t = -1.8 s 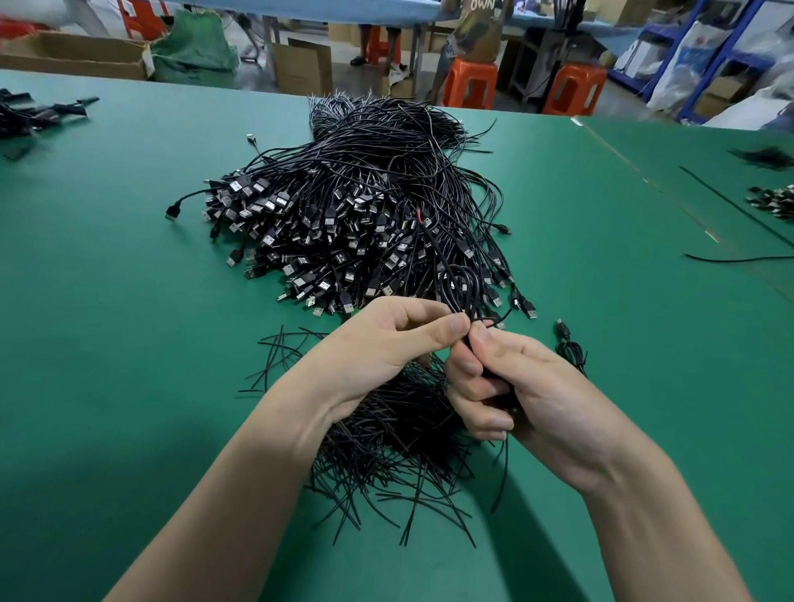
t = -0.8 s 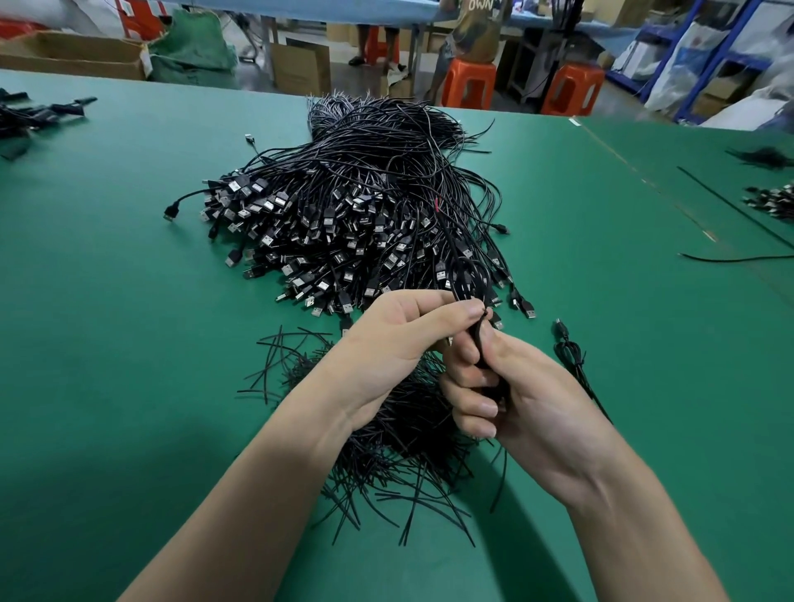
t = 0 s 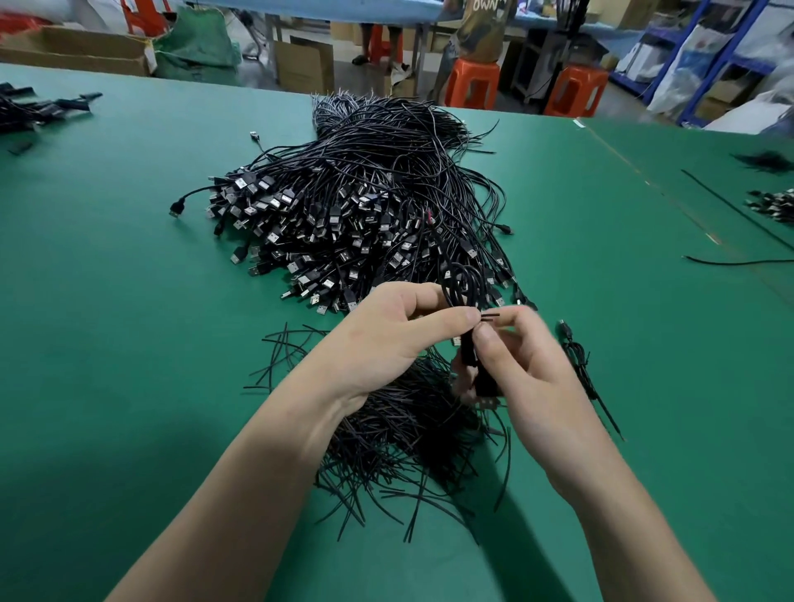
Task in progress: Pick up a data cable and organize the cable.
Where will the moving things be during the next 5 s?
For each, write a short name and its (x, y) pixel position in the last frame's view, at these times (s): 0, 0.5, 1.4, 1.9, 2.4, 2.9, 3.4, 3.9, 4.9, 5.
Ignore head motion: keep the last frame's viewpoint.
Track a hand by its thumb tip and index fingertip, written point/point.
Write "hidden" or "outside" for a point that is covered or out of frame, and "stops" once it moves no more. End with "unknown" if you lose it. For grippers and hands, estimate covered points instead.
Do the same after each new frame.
black USB data cable: (471, 330) (461, 360) (488, 305) (478, 309) (488, 319) (469, 298) (473, 326) (489, 319) (562, 342) (580, 346)
black twist tie: (486, 317) (465, 345) (493, 307) (483, 307) hidden hidden hidden hidden hidden hidden
left hand: (470, 316)/(478, 333) (467, 347)/(460, 368) (473, 309)/(485, 304) (472, 314)/(455, 262) (464, 320)/(496, 300) (471, 321)/(484, 275) (472, 298)/(484, 297) (465, 317)/(495, 290) (380, 199)/(372, 174) (381, 192)/(371, 185)
right hand: (474, 319)/(469, 333) (461, 348)/(477, 345) (498, 295)/(502, 329) (491, 300)/(493, 323) (489, 321)/(483, 319) (476, 296)/(486, 314) (477, 310)/(470, 304) (477, 322)/(496, 332) (559, 322)/(572, 323) (551, 329)/(565, 323)

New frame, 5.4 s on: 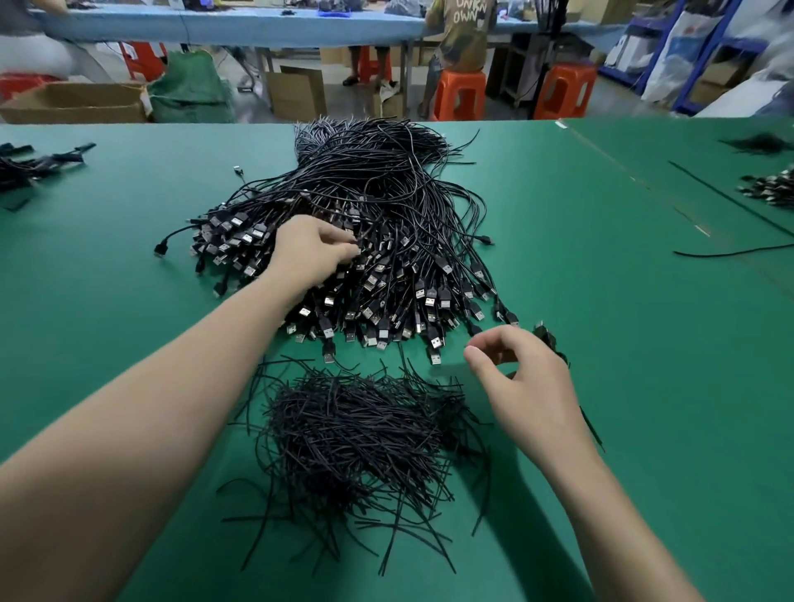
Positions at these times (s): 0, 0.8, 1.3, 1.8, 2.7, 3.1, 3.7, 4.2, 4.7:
black USB data cable: hidden (415, 316) (417, 336) (466, 353) (418, 387) (453, 356) (400, 405) (408, 411) (399, 403)
left hand: (355, 249)/(355, 240) (419, 430)/(413, 427) (409, 321)/(420, 322) (440, 372)/(447, 365) (389, 329)/(375, 340) (416, 396)/(420, 413) (375, 357)/(369, 352) (395, 369)/(397, 377) (396, 367)/(400, 363)
right hand: (471, 350)/(467, 356) (427, 316)/(430, 342) (420, 333)/(432, 375) (499, 248)/(455, 272) (411, 330)/(402, 418) (458, 298)/(424, 313) (387, 393)/(360, 427) (393, 390)/(363, 420) (402, 383)/(396, 405)

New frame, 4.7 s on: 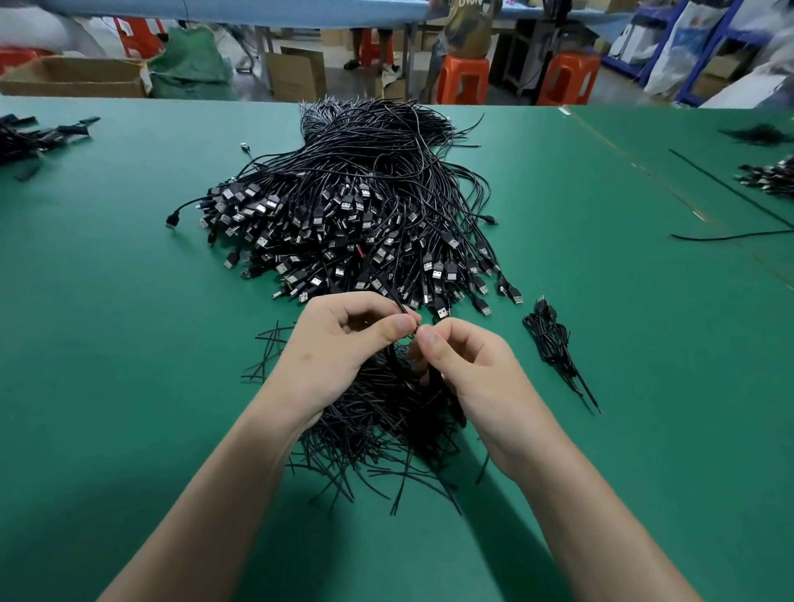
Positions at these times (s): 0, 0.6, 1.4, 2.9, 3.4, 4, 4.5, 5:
black USB data cable: (416, 354) (434, 327) (430, 340) (483, 328) (477, 326) (443, 330) (423, 346) (418, 355)
black twist tie: hidden hidden hidden hidden (414, 322) (427, 331) (430, 347) (430, 342)
left hand: (414, 319)/(417, 319) (420, 289)/(430, 288) (429, 288)/(442, 285) (385, 359)/(386, 372) (391, 335)/(409, 328) (414, 330)/(430, 323) (419, 337)/(430, 339) (418, 330)/(421, 353)
right hand: (419, 335)/(412, 358) (426, 314)/(419, 350) (434, 307)/(400, 343) (479, 315)/(477, 354) (470, 319)/(472, 359) (441, 328)/(439, 366) (421, 340)/(410, 381) (419, 353)/(406, 383)

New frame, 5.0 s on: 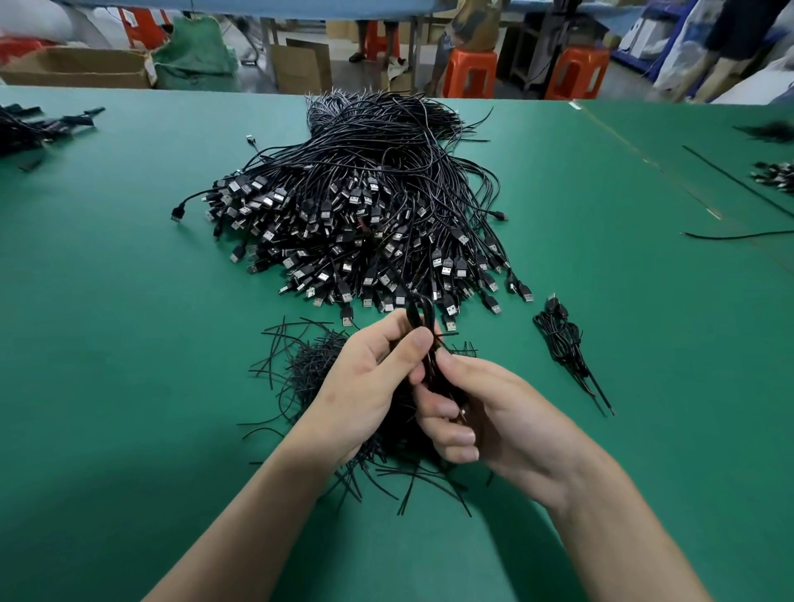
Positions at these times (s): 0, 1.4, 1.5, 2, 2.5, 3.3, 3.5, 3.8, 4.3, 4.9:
black USB data cable: (429, 354) (435, 326) (436, 321) (448, 349) (437, 332) (433, 323) (445, 332) (450, 310) (567, 309) (569, 324)
left hand: (429, 328)/(432, 352) (437, 345)/(410, 278) (435, 345)/(416, 273) (417, 322)/(448, 319) (427, 339)/(444, 306) (434, 346)/(415, 294) (421, 342)/(441, 305) (442, 335)/(445, 289) (384, 245)/(370, 213) (367, 181)/(358, 179)
right hand: (431, 352)/(417, 383) (447, 313)/(455, 329) (446, 316)/(454, 331) (450, 311)/(460, 324) (445, 330)/(457, 330) (440, 312)/(450, 325) (439, 338)/(454, 336) (468, 311)/(453, 315) (562, 310)/(584, 300) (474, 336)/(482, 313)

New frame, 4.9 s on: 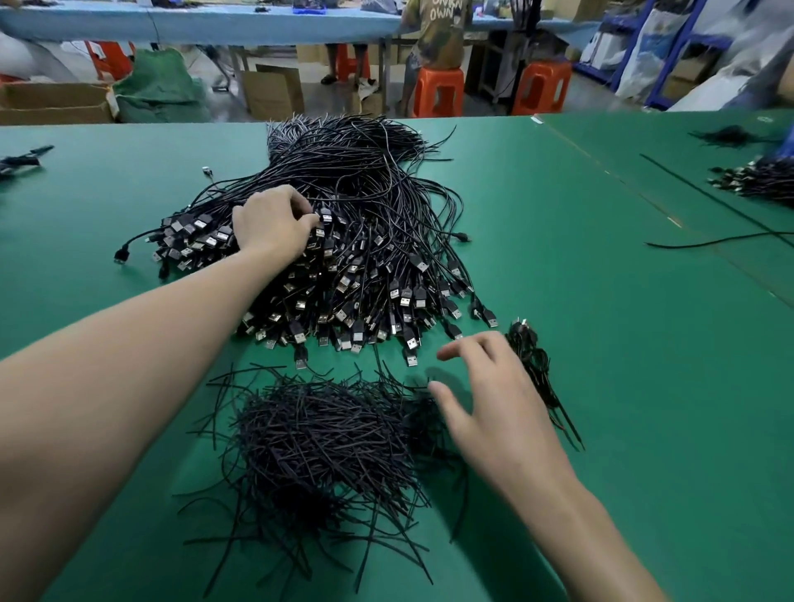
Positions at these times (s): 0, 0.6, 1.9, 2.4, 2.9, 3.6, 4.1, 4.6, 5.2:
black USB data cable: hidden (343, 252) (433, 361) (381, 347) (445, 285) (429, 326) (377, 364) (387, 398) (374, 382)
left hand: (319, 213)/(309, 211) (331, 260)/(337, 243) (432, 371)/(460, 363) (344, 295)/(337, 315) (401, 347)/(393, 363) (387, 346)/(385, 391) (355, 340)/(349, 350) (374, 345)/(382, 344) (377, 334)/(380, 337)
right hand: (428, 378)/(436, 351) (404, 324)/(372, 346) (497, 242)/(449, 278) (389, 304)/(364, 396) (420, 262)/(393, 302) (426, 274)/(374, 276) (375, 349)/(362, 406) (367, 359)/(335, 405) (377, 353)/(376, 369)

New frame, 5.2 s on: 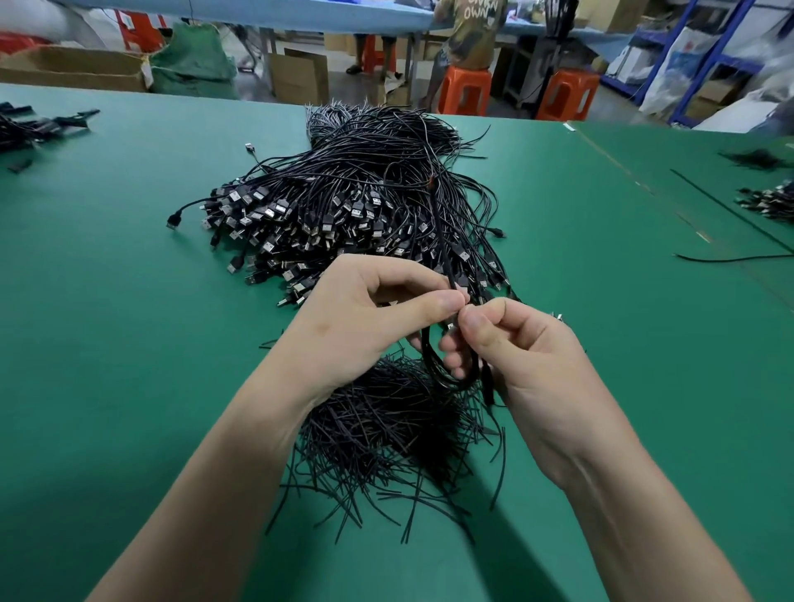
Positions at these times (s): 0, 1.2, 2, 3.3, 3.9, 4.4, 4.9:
black USB data cable: (454, 345) (420, 364) (445, 315) (454, 335) (456, 331) (477, 335) (478, 338)
left hand: (457, 303)/(462, 305) (443, 337)/(411, 418) (444, 300)/(455, 344) (451, 272)/(475, 279) (447, 287)/(467, 294) (387, 396)/(379, 390) (378, 365)/(380, 372)
right hand: (463, 317)/(456, 334) (483, 347)/(442, 345) (458, 311)/(414, 324) (459, 315)/(425, 345) (451, 326)/(457, 380) (472, 321)/(478, 376) (471, 326)/(475, 378)

